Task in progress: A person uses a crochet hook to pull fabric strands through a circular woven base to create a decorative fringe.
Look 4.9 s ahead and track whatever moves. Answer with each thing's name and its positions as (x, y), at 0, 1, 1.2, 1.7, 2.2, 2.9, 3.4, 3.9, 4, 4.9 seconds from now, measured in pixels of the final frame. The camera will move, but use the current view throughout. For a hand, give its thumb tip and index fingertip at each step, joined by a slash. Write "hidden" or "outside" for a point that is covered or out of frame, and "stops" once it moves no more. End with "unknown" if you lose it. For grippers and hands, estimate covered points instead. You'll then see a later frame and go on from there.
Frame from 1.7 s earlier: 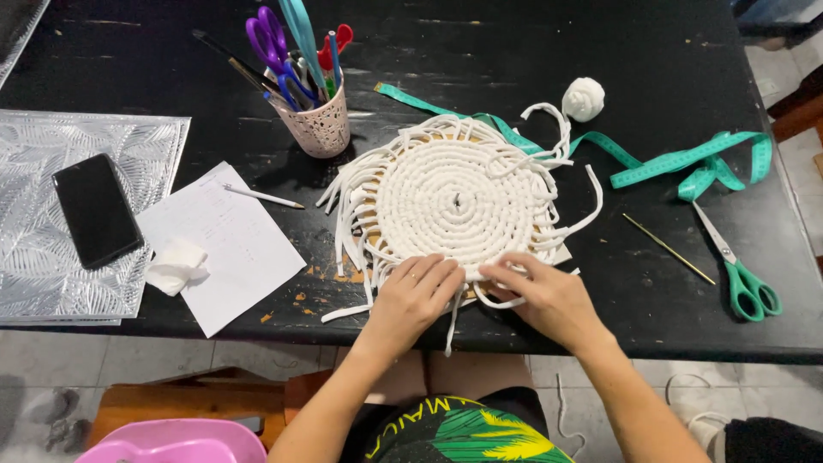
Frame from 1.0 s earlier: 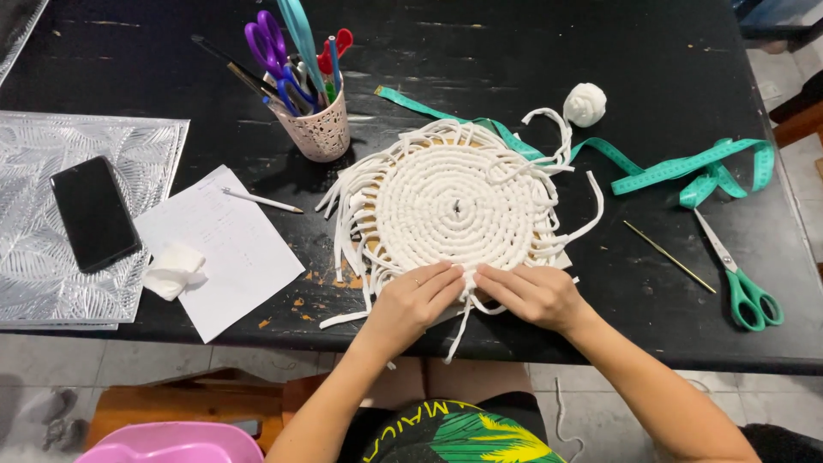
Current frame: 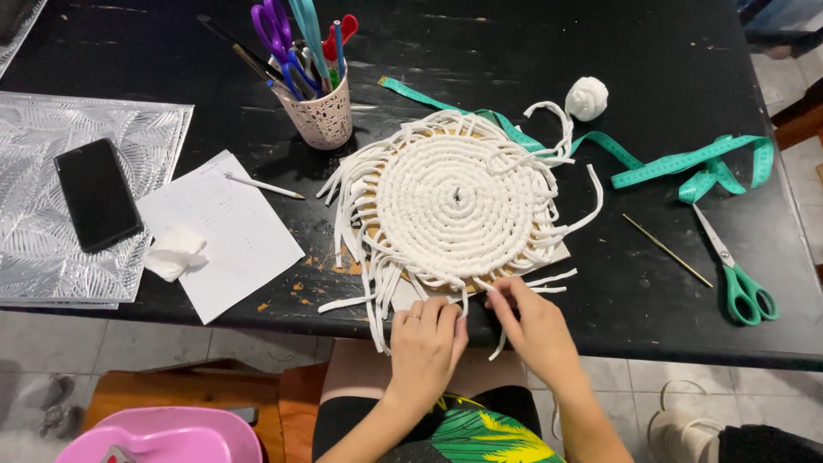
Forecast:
left hand: (461, 316)/(455, 317) (453, 277)/(429, 276) (436, 269)/(440, 269) (471, 330)/(470, 250) (456, 334)/(466, 330) (486, 342)/(501, 319) (486, 348)/(490, 345) (484, 325)/(505, 326) (491, 332)/(501, 330) (466, 275)/(472, 276)
right hand: (492, 299)/(493, 298) (494, 273)/(486, 290) (497, 270)/(486, 288) (494, 287)/(485, 303) (494, 304)/(478, 315) (508, 304)/(498, 282) (497, 302)/(490, 308) (518, 289)/(499, 278) (517, 286)/(498, 277) (482, 300)/(489, 290)

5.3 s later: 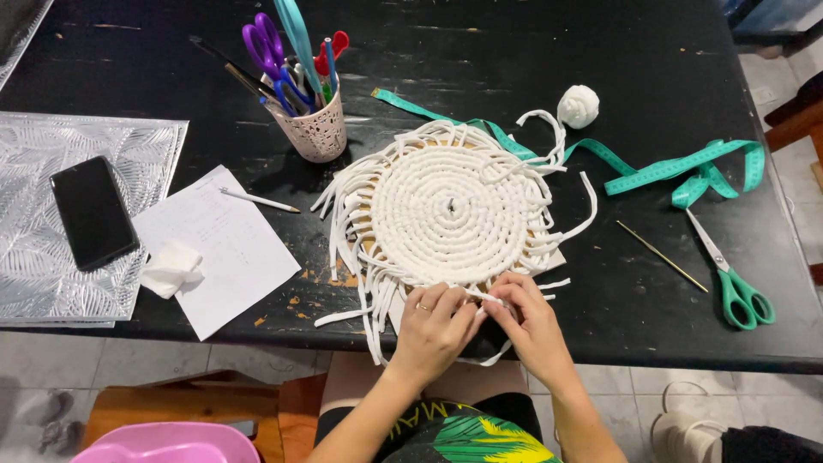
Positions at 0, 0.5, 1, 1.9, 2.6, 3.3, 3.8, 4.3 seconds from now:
left hand: (485, 308)/(466, 312) (463, 298)/(466, 297) (456, 295)/(456, 295) (441, 344)/(448, 344) (483, 288)/(484, 283) (473, 297)/(464, 297) (479, 302)/(476, 294) (464, 296)/(468, 294)
right hand: (489, 303)/(487, 304) (483, 306)/(486, 268) (479, 292)/(482, 289) (478, 286)/(486, 287) (487, 293)/(485, 286) (483, 292)/(486, 299) (483, 293)/(484, 296) (493, 294)/(492, 289)

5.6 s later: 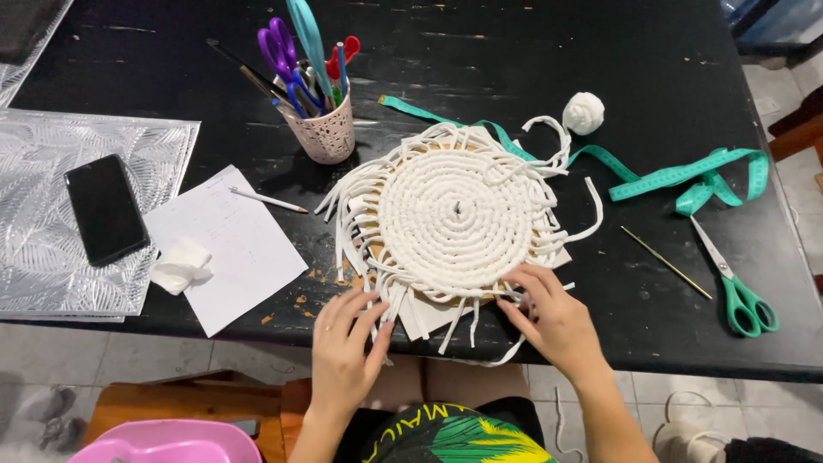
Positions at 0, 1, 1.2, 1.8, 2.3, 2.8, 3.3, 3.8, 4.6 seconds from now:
left hand: (388, 322)/(385, 306) (393, 332)/(408, 307) (392, 329)/(407, 306) (405, 324)/(406, 311) (436, 251)/(444, 208) (441, 257)/(453, 218) (453, 267)/(461, 221) (456, 263)/(464, 222) (446, 255)/(460, 218)
right hand: (505, 303)/(504, 280) (445, 162)/(455, 149) (447, 157)/(463, 164) (498, 179)/(514, 189) (454, 222)/(442, 185) (455, 253)/(452, 202) (460, 314)/(478, 296) (473, 319)/(479, 305) (503, 313)/(505, 300)

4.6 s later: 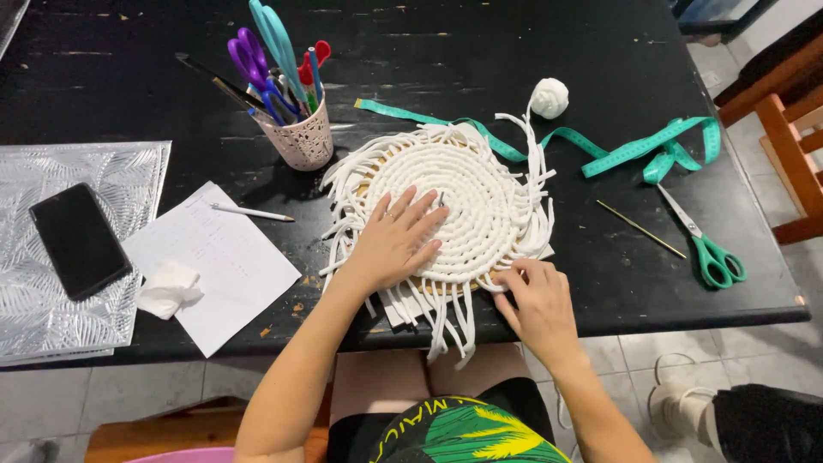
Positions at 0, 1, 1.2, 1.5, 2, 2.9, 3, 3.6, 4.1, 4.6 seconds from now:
left hand: (439, 244)/(448, 206) (461, 269)/(458, 209) (462, 266)/(458, 209) (395, 248)/(392, 209) (424, 348)/(422, 331) (405, 325)/(404, 290) (400, 319)/(406, 287) (418, 301)/(424, 301) (421, 273)/(419, 272) (416, 290)/(411, 286)
right hand: (500, 293)/(500, 280) (504, 278)/(517, 257) (519, 276)/(531, 271) (611, 292)/(620, 298) (412, 302)/(425, 298) (435, 308)/(447, 302) (437, 306)/(451, 306) (422, 306)/(415, 293) (433, 279)/(441, 273) (428, 291)/(430, 285)

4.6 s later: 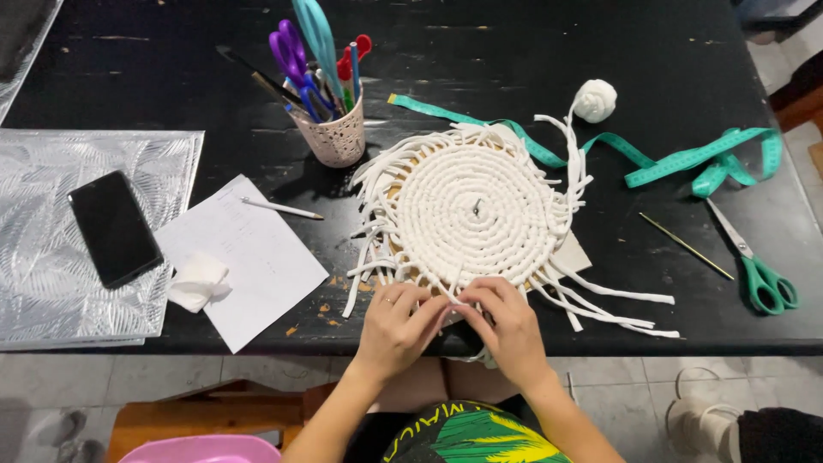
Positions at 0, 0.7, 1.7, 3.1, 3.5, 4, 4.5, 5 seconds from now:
left hand: (449, 304)/(443, 300) (438, 315)/(440, 304) (466, 334)/(450, 313) (455, 338)/(448, 310) (458, 291)/(454, 238) (464, 303)/(465, 241) (467, 323)/(478, 261) (466, 328)/(480, 260)
right hand: (460, 306)/(462, 299) (455, 335)/(456, 315) (469, 322)/(475, 312) (506, 292)/(487, 269) (479, 297)/(454, 272) (506, 295)/(476, 254) (505, 284)/(474, 246) (625, 244)/(611, 222)

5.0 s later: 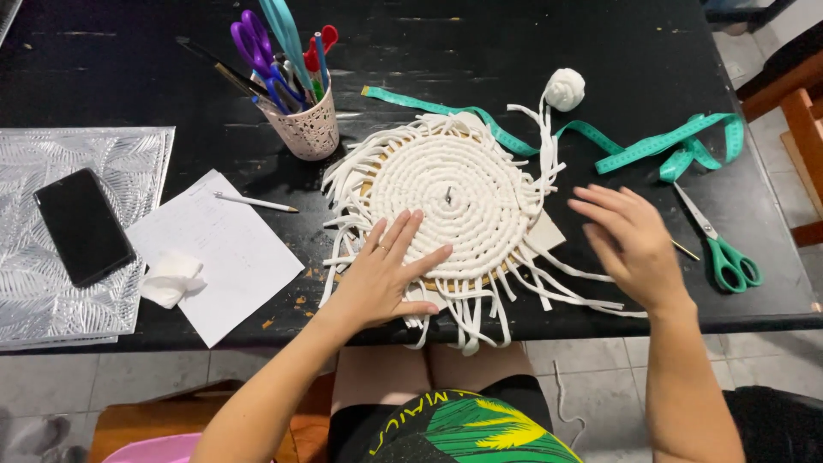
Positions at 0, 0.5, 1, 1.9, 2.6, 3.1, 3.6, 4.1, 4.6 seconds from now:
green measuring tape: (633, 152) (633, 152) (633, 152) (633, 152) (633, 152) (648, 159) (627, 153) (628, 149) (643, 139)
white fabric yarn strand: (539, 121) (539, 121) (541, 118) (544, 113) (487, 116) (529, 108) (456, 61) (467, 106) (476, 87)
left hand: (439, 314)/(451, 247) (423, 289)/(431, 233) (461, 219)/(468, 199) (517, 119)/(518, 138) (478, 85)/(482, 83) (372, 103)/(375, 83) (449, 65)/(448, 50) (454, 60)/(462, 66) (371, 74)/(385, 80)
right hand: (588, 227)/(574, 205) (709, 164)/(710, 153) (547, 145)/(540, 135) (641, 106)/(641, 80) (477, 73)/(441, 59) (514, 81)/(510, 73) (454, 63)/(457, 52) (446, 69)/(451, 62) (507, 88)/(496, 76)

